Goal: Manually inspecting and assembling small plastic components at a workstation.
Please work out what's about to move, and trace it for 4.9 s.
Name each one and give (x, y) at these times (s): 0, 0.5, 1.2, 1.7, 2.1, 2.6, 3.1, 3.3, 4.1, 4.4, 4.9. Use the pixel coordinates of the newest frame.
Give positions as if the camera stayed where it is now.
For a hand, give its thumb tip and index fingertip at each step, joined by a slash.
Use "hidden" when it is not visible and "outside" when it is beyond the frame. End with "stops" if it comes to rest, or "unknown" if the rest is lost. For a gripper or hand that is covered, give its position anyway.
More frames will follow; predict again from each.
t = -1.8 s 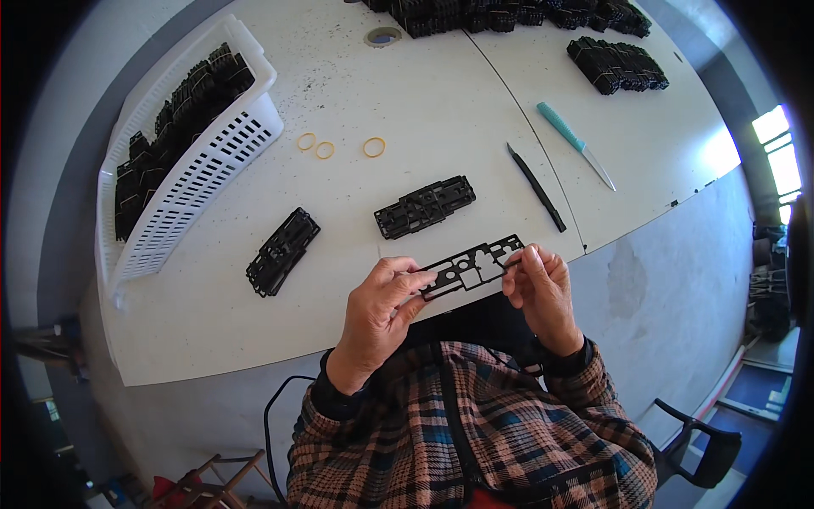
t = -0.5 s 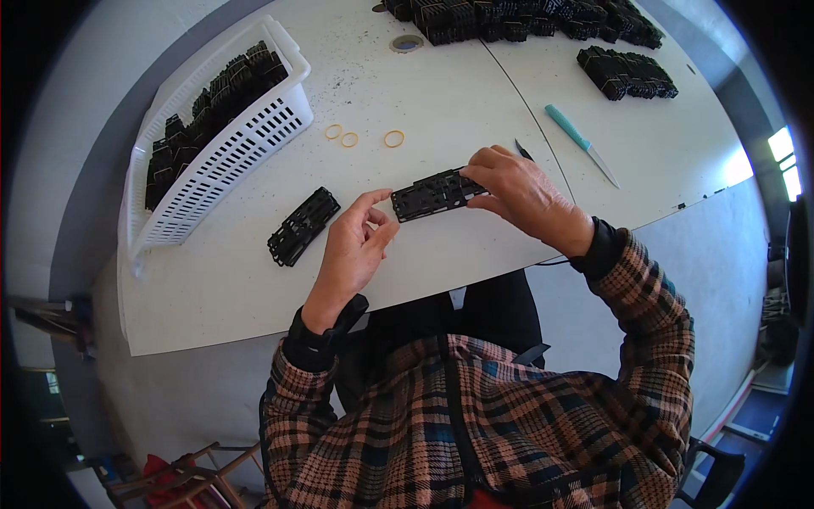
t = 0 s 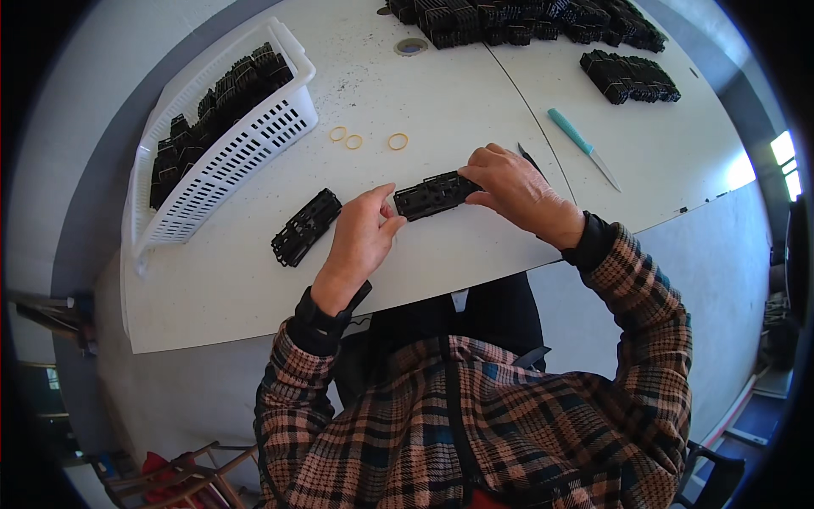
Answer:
left hand: (402, 222)/(393, 188) (404, 220)/(396, 190) (406, 220)/(398, 192) (401, 215)/(397, 190) (403, 215)/(398, 190) (406, 218)/(399, 194) (406, 217)/(399, 193) (408, 215)/(401, 190) (435, 210)/(431, 183) stops

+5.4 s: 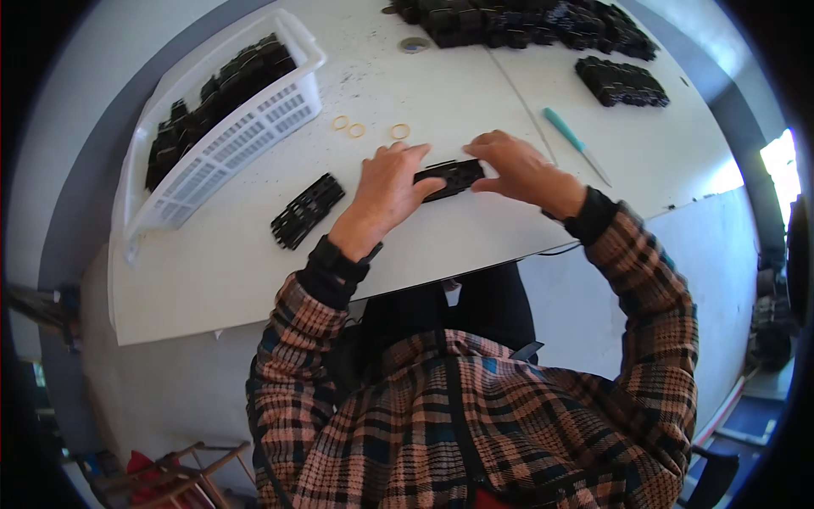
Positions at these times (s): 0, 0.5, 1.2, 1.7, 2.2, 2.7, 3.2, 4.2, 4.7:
left hand: (438, 180)/(426, 150) (446, 148)/(432, 136) (443, 138)/(437, 134) (285, 113)/(350, 87) (207, 155)/(237, 121) (298, 183)/(291, 159) (327, 178)/(314, 153) (371, 186)/(386, 168) (362, 243)/(371, 225)
right hand: (483, 185)/(469, 152) (427, 289)/(397, 262) outside outside (335, 367)/(317, 291) (333, 382)/(320, 330) (336, 382)/(335, 313) (340, 376)/(341, 325) (465, 193)/(410, 203)

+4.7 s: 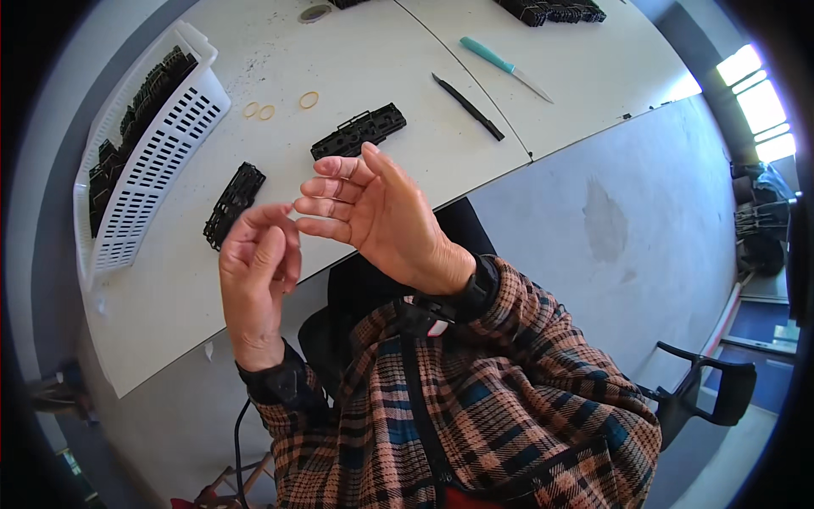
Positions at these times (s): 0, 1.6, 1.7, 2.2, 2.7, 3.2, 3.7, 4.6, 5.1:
black plastic cut-out frame: (234, 204) (234, 204) (234, 204) (247, 202) (231, 195) (317, 190) (388, 192) (355, 202) (356, 205)
left hand: (273, 225)/(282, 204) (365, 279)/(361, 254) (336, 286)/(337, 269) (330, 288)/(337, 275) (333, 288)/(340, 275) (316, 256)/(323, 239) (366, 228)/(363, 210) (341, 215)/(356, 222) (341, 218)/(356, 225)
right hand: (372, 141)/(315, 169) (284, 214)/(253, 195) (268, 203)/(238, 181) (280, 183)/(257, 167) (273, 182)/(250, 157) (369, 192)/(355, 153) (435, 203)/(432, 163) (426, 214)/(421, 155) (425, 212)/(416, 167)

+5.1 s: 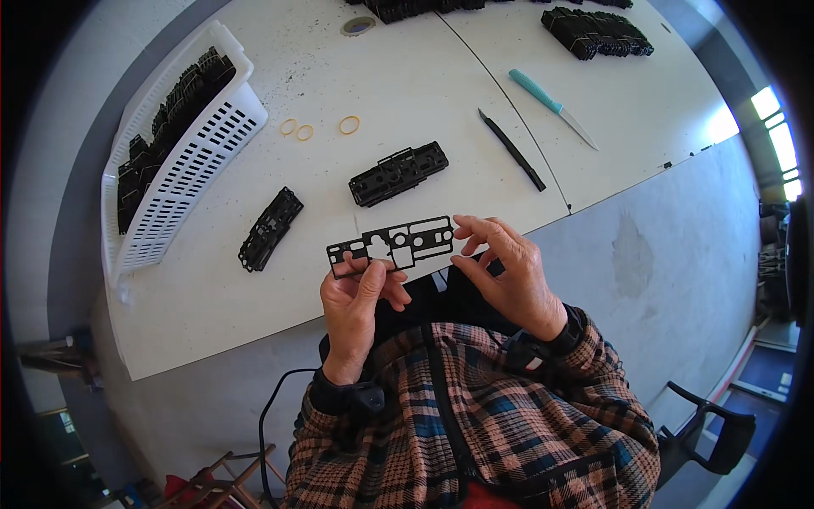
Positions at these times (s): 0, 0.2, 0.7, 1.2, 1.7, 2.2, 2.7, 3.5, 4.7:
black plastic cut-out frame: (390, 246) (395, 249) (400, 257) (401, 241) (410, 227) (422, 219) (423, 214) (432, 212) (418, 214)
black craft knife: (513, 150) (513, 150) (513, 150) (513, 150) (513, 150) (512, 148) (521, 185) (478, 215) (464, 250)
left hand: (375, 260)/(389, 266) (381, 263)/(394, 268) (411, 273)/(410, 249) (409, 258)/(412, 253) (407, 242)/(398, 255) (413, 230)/(399, 241) (416, 228)/(404, 229) (419, 232)/(413, 232) (427, 204)/(409, 212)
right hand: (459, 259)/(455, 216) (457, 259)/(453, 215) (458, 250)/(443, 225) (441, 273)/(424, 262) (513, 195)/(510, 179) (515, 158)/(525, 148) (525, 195)/(518, 179) (503, 237)/(469, 201) (482, 270)/(454, 232)

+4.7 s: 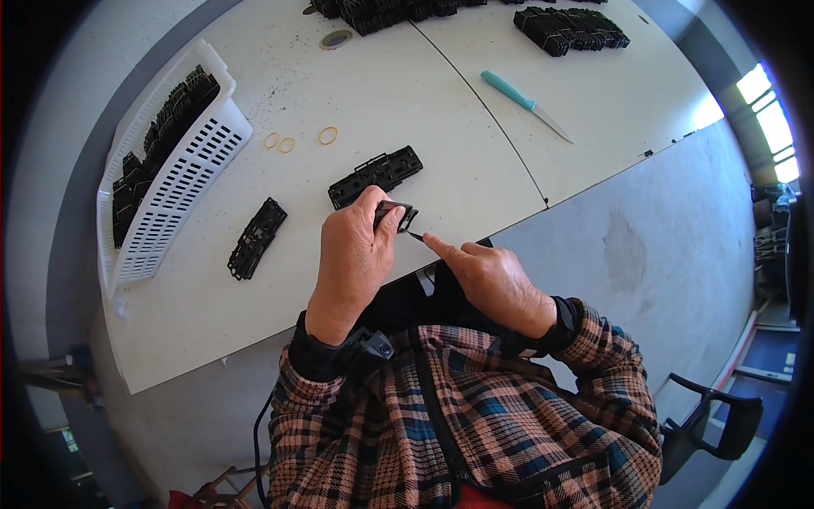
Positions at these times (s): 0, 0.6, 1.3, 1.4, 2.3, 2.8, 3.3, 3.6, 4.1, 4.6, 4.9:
black plastic cut-out frame: (392, 215) (389, 215) (390, 226) (390, 224) (360, 232) (376, 231) (380, 232) (381, 231) (382, 232) (359, 239) (359, 246)
black craft knife: (441, 249) (440, 242) (439, 248) (439, 246) (451, 239) (428, 256) (429, 255) (433, 259) (432, 259) (489, 193) (495, 142)
left hand: (401, 206)/(385, 214) (398, 209)/(383, 215) (399, 222)/(385, 225) (398, 221)/(384, 225) (360, 218)/(352, 231) (380, 220)/(368, 228) (389, 221)/(375, 229) (390, 223)/(376, 231) (392, 225)/(378, 228) (354, 228)/(350, 238) (348, 235)/(349, 248)
right hand: (463, 269)/(431, 233) (462, 267)/(433, 229) (466, 271)/(432, 235) (466, 270)/(432, 234) (474, 258)/(451, 224) (453, 271)/(422, 242) (458, 276)/(422, 245) (460, 280)/(425, 245) (458, 281)/(423, 248) (504, 216)/(487, 187) (516, 168)/(504, 131)

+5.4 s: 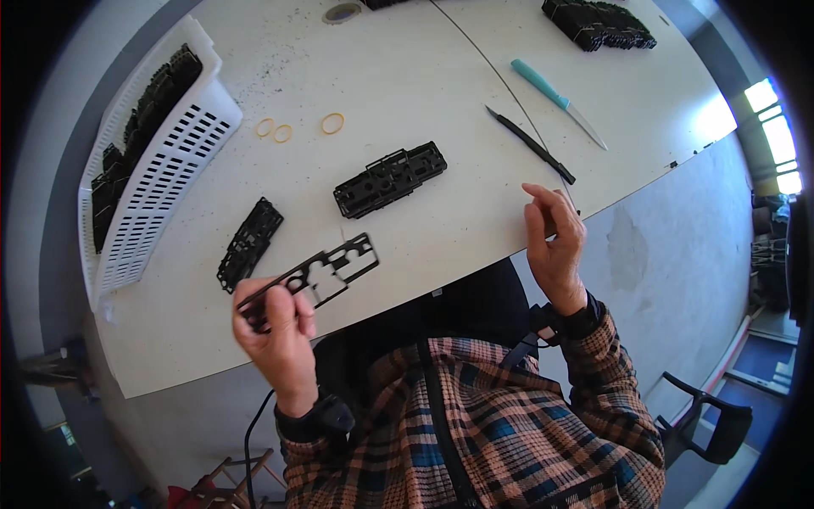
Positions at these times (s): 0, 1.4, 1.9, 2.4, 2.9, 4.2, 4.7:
black plastic cut-out frame: (309, 281) (390, 251) (414, 246) (405, 269) (401, 273) (399, 179) (391, 176)
left hand: (278, 281)/(285, 287) (350, 246)/(362, 249) (373, 252)/(373, 239) (433, 296)/(404, 228) (432, 297)/(402, 227) (345, 244)/(320, 195) (354, 221)/(337, 176)
right hand: (532, 206)/(529, 180) (460, 234)/(451, 236) (484, 222)/(470, 204) (455, 239)/(445, 211) (447, 249)/(436, 215) (445, 188)/(430, 147) (433, 181)/(419, 144)

